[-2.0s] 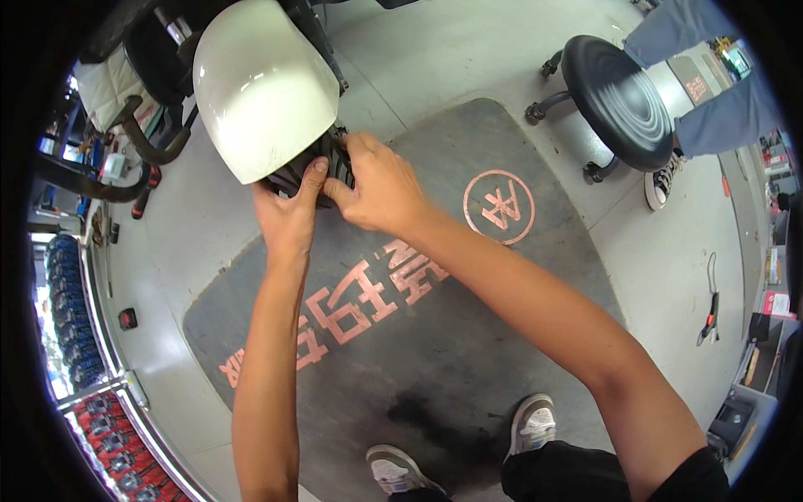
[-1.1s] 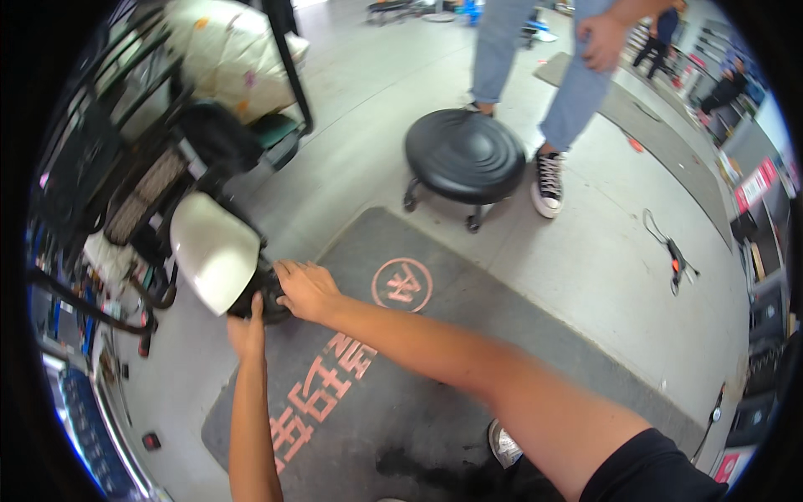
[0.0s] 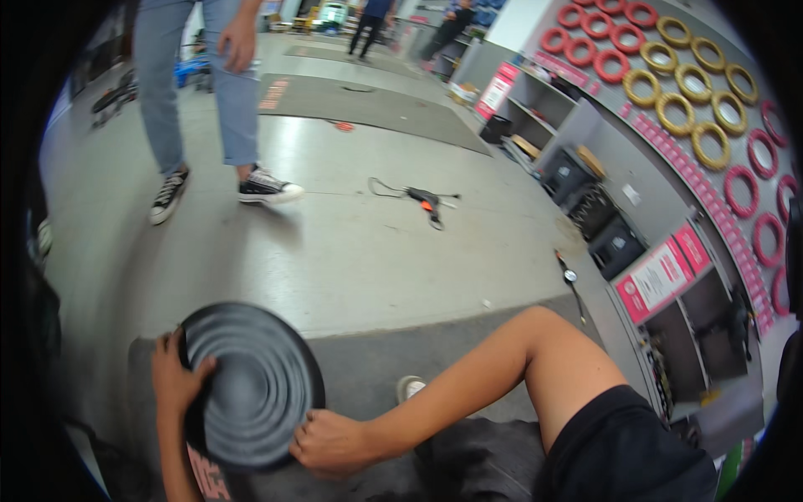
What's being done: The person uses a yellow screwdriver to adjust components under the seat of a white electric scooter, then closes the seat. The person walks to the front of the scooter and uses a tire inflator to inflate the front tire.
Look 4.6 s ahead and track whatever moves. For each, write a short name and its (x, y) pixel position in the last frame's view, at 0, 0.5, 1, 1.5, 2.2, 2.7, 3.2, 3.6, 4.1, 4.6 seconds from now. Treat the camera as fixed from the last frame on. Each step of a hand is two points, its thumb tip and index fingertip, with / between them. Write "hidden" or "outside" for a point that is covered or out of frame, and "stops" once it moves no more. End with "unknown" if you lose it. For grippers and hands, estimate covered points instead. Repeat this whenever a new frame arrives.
black round rolling stool: (251, 385) (355, 424) hidden hidden hidden (517, 403) stops
tire inflator with digital gauge and hose: (568, 275) (568, 275) (568, 275) (568, 275) (568, 275) (568, 275) (552, 259) (535, 242) (507, 217) (401, 247)
left hand: (212, 363)/(181, 332) (373, 453)/(335, 425) (456, 483)/(432, 458) (472, 431)/(469, 418) (509, 363)/(507, 361) outside outside outside outside unknown
right hand: (326, 457)/(306, 436) (383, 447)/(339, 411) (405, 388)/(386, 382) (541, 439)/(539, 446) (585, 337)/(581, 334) (566, 337)/(567, 335) (584, 323)/(584, 325) (543, 302)/(540, 303) (535, 179)/(536, 183) (426, 95)/(420, 128)

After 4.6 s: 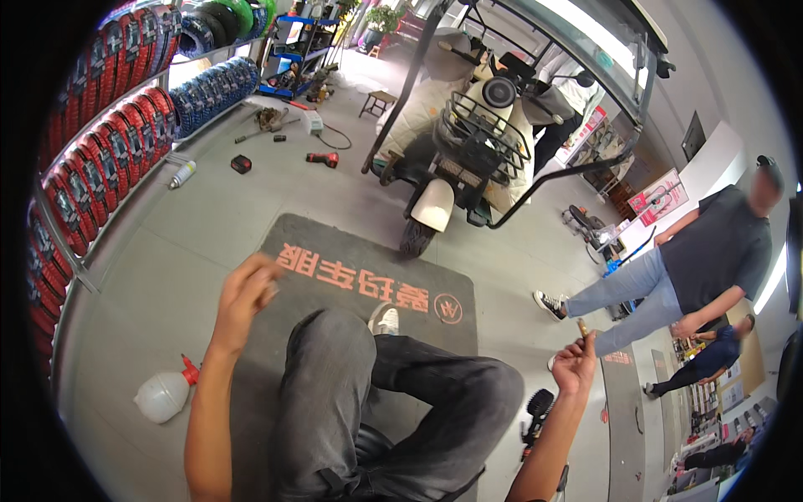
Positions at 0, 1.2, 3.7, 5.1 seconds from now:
tire inflator with digital gauge and hose: (540, 407) (422, 262) (383, 288) (372, 305)
white electric scooter: (467, 157) (467, 157) hidden (457, 192)
left hand: (278, 274)/(288, 287) (403, 238)/(391, 243) (383, 275)/(376, 274) (368, 284)/(362, 283)
right hand: (598, 335)/(590, 338) (421, 228)/(421, 233) unknown

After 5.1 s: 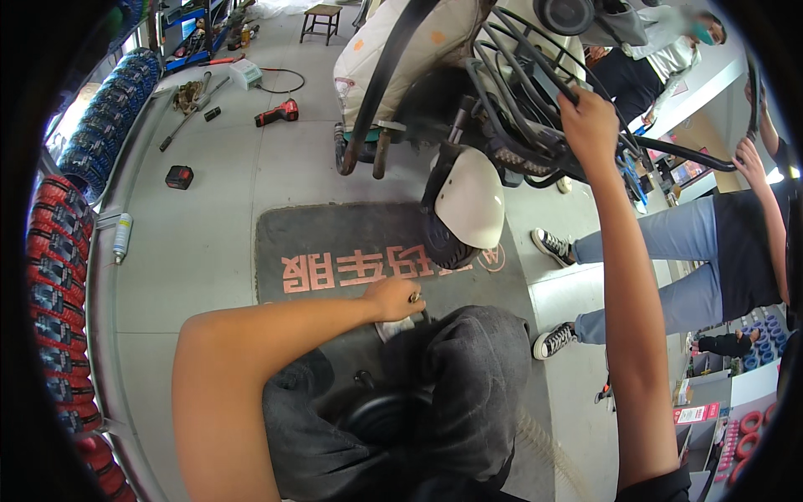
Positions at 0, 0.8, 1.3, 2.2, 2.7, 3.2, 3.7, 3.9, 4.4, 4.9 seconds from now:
tire inflator with digital gauge and hose: (424, 314) (468, 358) (445, 358) (446, 388) (444, 390) (444, 390) (455, 385) (446, 376) (423, 347) (427, 341)
white electric scooter: (489, 132) (489, 201) (478, 251) stops
left hand: (422, 307)/(409, 303) (473, 322)/(467, 319) (443, 300)/(434, 299) (446, 278)/(441, 278) (443, 273)/(442, 279) (442, 278)/(436, 276) (393, 297)/(377, 308) (413, 298)/(403, 315) (432, 282)/(429, 278) (431, 282)/(436, 277)
right hand: (558, 93)/(568, 101) (595, 120)/(605, 131) (504, 337)/(518, 319) (442, 400)/(456, 387) (437, 402)/(453, 390) (437, 402)/(453, 389) (453, 399)/(463, 383) (448, 390)/(458, 372) (424, 369)/(436, 352) (428, 363)/(440, 348)

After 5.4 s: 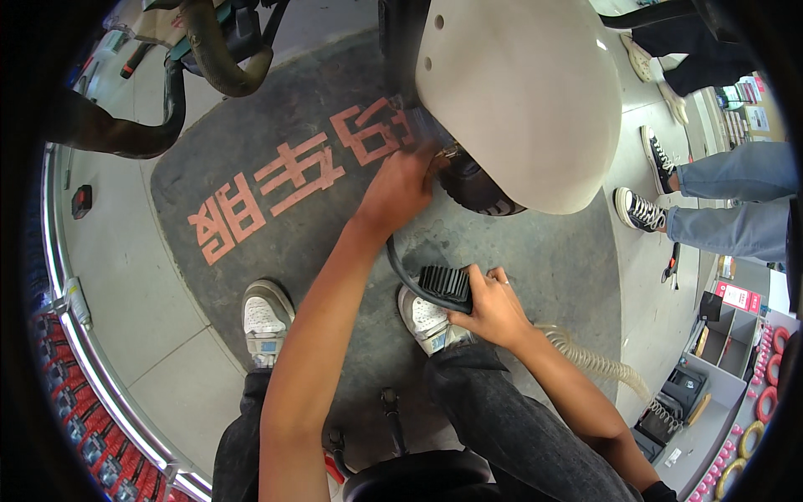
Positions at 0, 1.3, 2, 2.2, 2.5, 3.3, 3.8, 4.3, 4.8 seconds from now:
tire inflator with digital gauge and hose: (445, 285) (428, 280) (415, 267) (413, 266) (392, 302) (398, 293) (399, 292) (397, 292) (392, 303)
left hand: (432, 162)/(443, 149) (442, 164)/(441, 144) (450, 156)/(460, 142) (448, 154)/(455, 139) (458, 139)/(459, 142) (449, 164)/(446, 152) (449, 157)/(447, 146) (445, 148)/(446, 152) (456, 147)/(449, 159)
right hand: (454, 313)/(470, 283) (469, 325)/(483, 311) (444, 311)/(431, 313) (438, 322)/(437, 314) (426, 336)/(437, 320) (420, 331)/(433, 317) (418, 319)/(435, 314) (425, 325)/(438, 315) (424, 336)/(434, 321)

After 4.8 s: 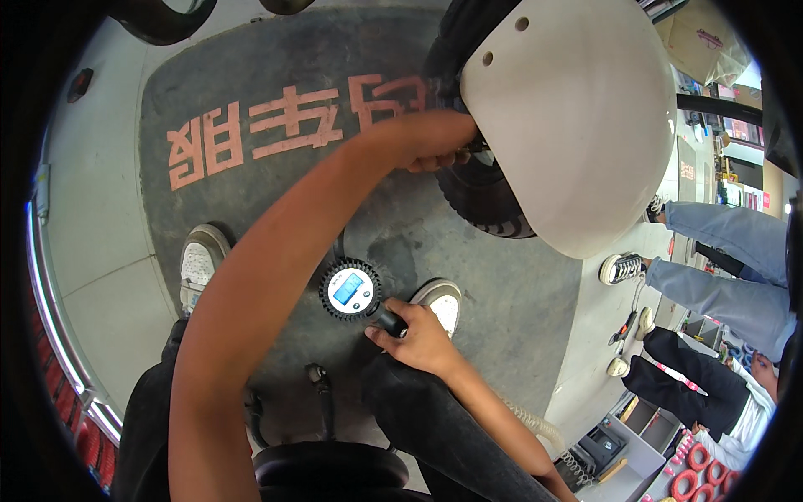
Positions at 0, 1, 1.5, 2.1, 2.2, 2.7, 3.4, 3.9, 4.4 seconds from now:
tire inflator with digital gauge and hose: (350, 290) (360, 285) (357, 283) (358, 289) (359, 288) (360, 286) (359, 279) (360, 273) (367, 270)
left hand: (470, 152)/(457, 162) (467, 160)/(459, 161) (462, 165)/(465, 161) (463, 167)/(467, 163) (464, 166)/(467, 163) (466, 166)/(467, 163) (456, 163)/(458, 156) (458, 164)/(474, 165) (457, 183)/(463, 165)
right hand: (372, 333)/(386, 321) (374, 314)/(391, 313) (367, 329)/(390, 317) (372, 313)/(387, 298) (372, 314)/(385, 300) (373, 312)/(384, 301) (373, 306)/(387, 298) (373, 312)/(392, 304) (377, 308)/(394, 301)

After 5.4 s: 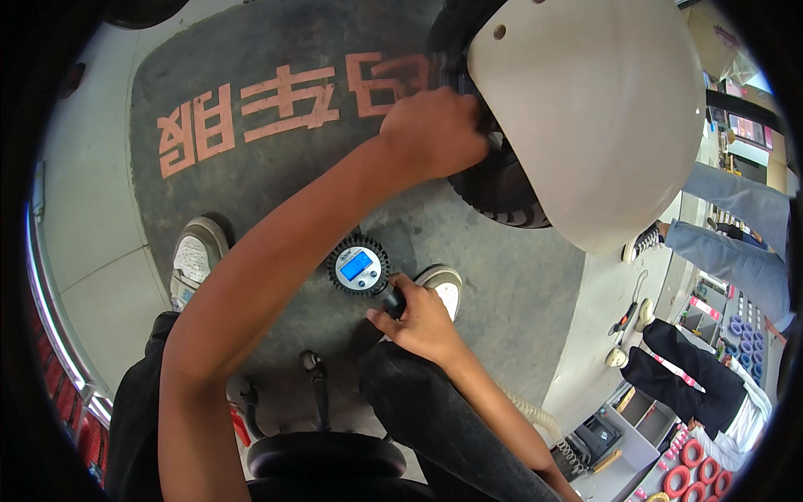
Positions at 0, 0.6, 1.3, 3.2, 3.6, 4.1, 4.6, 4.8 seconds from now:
tire inflator with digital gauge and hose: (358, 267) (354, 271) (352, 271) (390, 344) (388, 321) (350, 269) stops
left hand: (469, 136)/(460, 127) (473, 130)/(468, 147) (483, 122)/(476, 134) (475, 116)/(469, 137) (482, 121)/(469, 134) (475, 128)/(464, 146) (475, 126)/(470, 145) (473, 126)/(465, 134)
right hand: (373, 314)/(390, 287) (371, 315)/(387, 288) (369, 314)/(387, 285) (401, 394)/(412, 356) (394, 374)/(417, 350) (497, 269)/(486, 242) (580, 169)/(552, 152) (577, 173)/(550, 156)

